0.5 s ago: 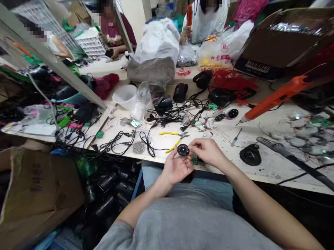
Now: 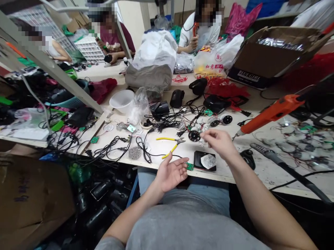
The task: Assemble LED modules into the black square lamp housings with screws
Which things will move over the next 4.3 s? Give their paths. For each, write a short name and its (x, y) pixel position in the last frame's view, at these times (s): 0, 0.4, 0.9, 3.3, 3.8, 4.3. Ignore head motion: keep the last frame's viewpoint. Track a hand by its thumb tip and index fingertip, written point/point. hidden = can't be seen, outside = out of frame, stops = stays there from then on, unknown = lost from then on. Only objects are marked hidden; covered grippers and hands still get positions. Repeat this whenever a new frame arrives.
black round perforated disc: (194, 136) (192, 133) (174, 142) (179, 140) stops
orange electric screwdriver: (272, 113) (272, 113) (272, 113) (270, 129) (287, 130) (294, 123)
left hand: (174, 151)/(186, 159) (157, 151)/(157, 153) (137, 157)/(136, 159) (215, 163)/(206, 162) (214, 159)/(210, 150) (213, 147)/(215, 148)
right hand: (200, 135)/(200, 138) (197, 132)/(198, 136) (179, 140)/(181, 142) (228, 135)/(240, 124) (232, 138)/(246, 131) (248, 132)/(243, 126)

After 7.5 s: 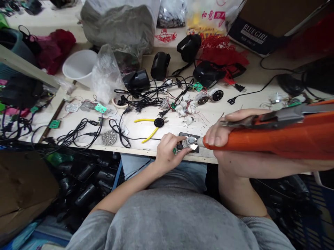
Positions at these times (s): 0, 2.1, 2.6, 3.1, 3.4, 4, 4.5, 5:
orange electric screwdriver: (279, 135) (274, 130) (261, 132) (266, 133) (269, 132) (238, 126) stops
white LED board: (190, 144) (191, 144) (191, 144) (191, 144) (192, 143) (197, 142) (193, 143) (193, 143)
left hand: (191, 148)/(186, 140) (183, 139)/(185, 140) (184, 138)/(184, 140) (185, 139)/(185, 141) (192, 144)/(195, 135) (194, 143)/(194, 139) (187, 153)/(189, 151) (183, 145)/(171, 150)
right hand: (327, 166)/(229, 116) (321, 151)/(236, 120) (311, 153)/(229, 123) (318, 155)/(235, 123) (325, 153)/(240, 121) (279, 138)/(223, 122) (276, 137)/(221, 121) (272, 138)/(216, 122)

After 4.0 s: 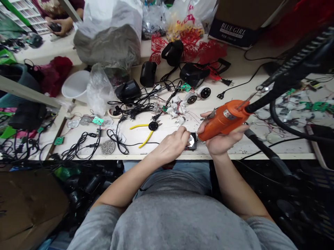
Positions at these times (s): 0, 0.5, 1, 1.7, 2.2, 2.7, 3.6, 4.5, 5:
orange electric screwdriver: (224, 120) (226, 120) (226, 121) (234, 120) (255, 124) (228, 95) (241, 62) stops
white LED board: (191, 141) (186, 142) (186, 142) (190, 140) (193, 137) (184, 141) stops
black square housing: (191, 142) (191, 142) (191, 142) (190, 142) (191, 143) (184, 141) stops
left hand: (188, 142)/(187, 138) (181, 153)/(182, 150) (177, 145)/(166, 151) (190, 144)/(187, 141) (195, 142)/(198, 134) (187, 152)/(187, 134) (185, 148)/(184, 138) (184, 124)/(181, 118) (177, 120)/(178, 117)
right hand: (254, 126)/(205, 118) (253, 126)/(206, 118) (251, 127)/(202, 119) (262, 129)/(208, 118) (298, 140)/(224, 118) (214, 116)/(217, 103) (189, 141)/(189, 138) (190, 142)/(187, 139) (190, 142)/(186, 138)

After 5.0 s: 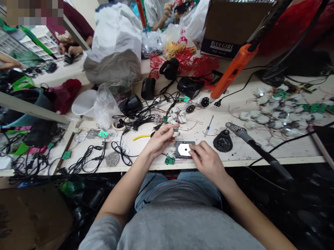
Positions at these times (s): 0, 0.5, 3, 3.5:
orange electric screwdriver: (232, 72) (232, 72) (224, 124) (243, 122)
round clear LED lens: (176, 130) (183, 147) (186, 148) (186, 148)
left hand: (176, 130)/(178, 127) (186, 152)/(188, 144) (112, 161)/(113, 161) (112, 159)/(112, 160)
right hand: (191, 150)/(188, 147) (191, 150)/(188, 147) (211, 121)/(240, 115) (209, 123)/(226, 115)

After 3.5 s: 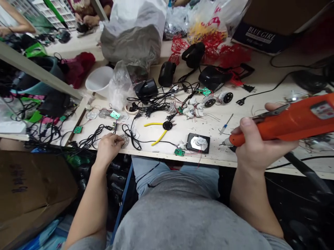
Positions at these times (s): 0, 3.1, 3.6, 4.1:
orange electric screwdriver: (284, 122) (288, 121) (280, 125) (271, 123)
left hand: (122, 140)/(121, 141) (197, 142)/(192, 146) (200, 144)/(197, 147) (200, 144)/(197, 148)
right hand: (241, 118)/(266, 112) outside/(259, 108) (329, 141)/(244, 110) (319, 137)/(233, 114)

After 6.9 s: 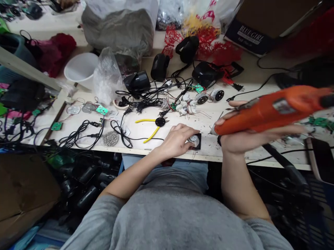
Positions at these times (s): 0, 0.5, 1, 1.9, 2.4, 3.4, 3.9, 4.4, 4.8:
orange electric screwdriver: (271, 111) (283, 86) stops
white LED board: (194, 141) (193, 142) (195, 139) (175, 131) (188, 134) (192, 140) stops
grey soldering iron: (283, 162) (283, 162) (283, 162) (283, 162) (283, 162) (293, 161) (332, 188) (282, 204) (219, 152)
left hand: (192, 143)/(199, 133) (190, 140)/(197, 137) (196, 140)/(199, 135) (173, 134)/(173, 126) (178, 141)/(178, 130) (185, 147)/(185, 149) (186, 149)/(190, 151) stops
right hand: (319, 131)/(238, 111) (210, 131)/(226, 111) (190, 147)/(195, 127) (174, 136)/(178, 124) (188, 139)/(189, 128) (247, 144)/(257, 146) (292, 166)/(293, 154) (228, 176)/(232, 163) (192, 147)/(196, 136)

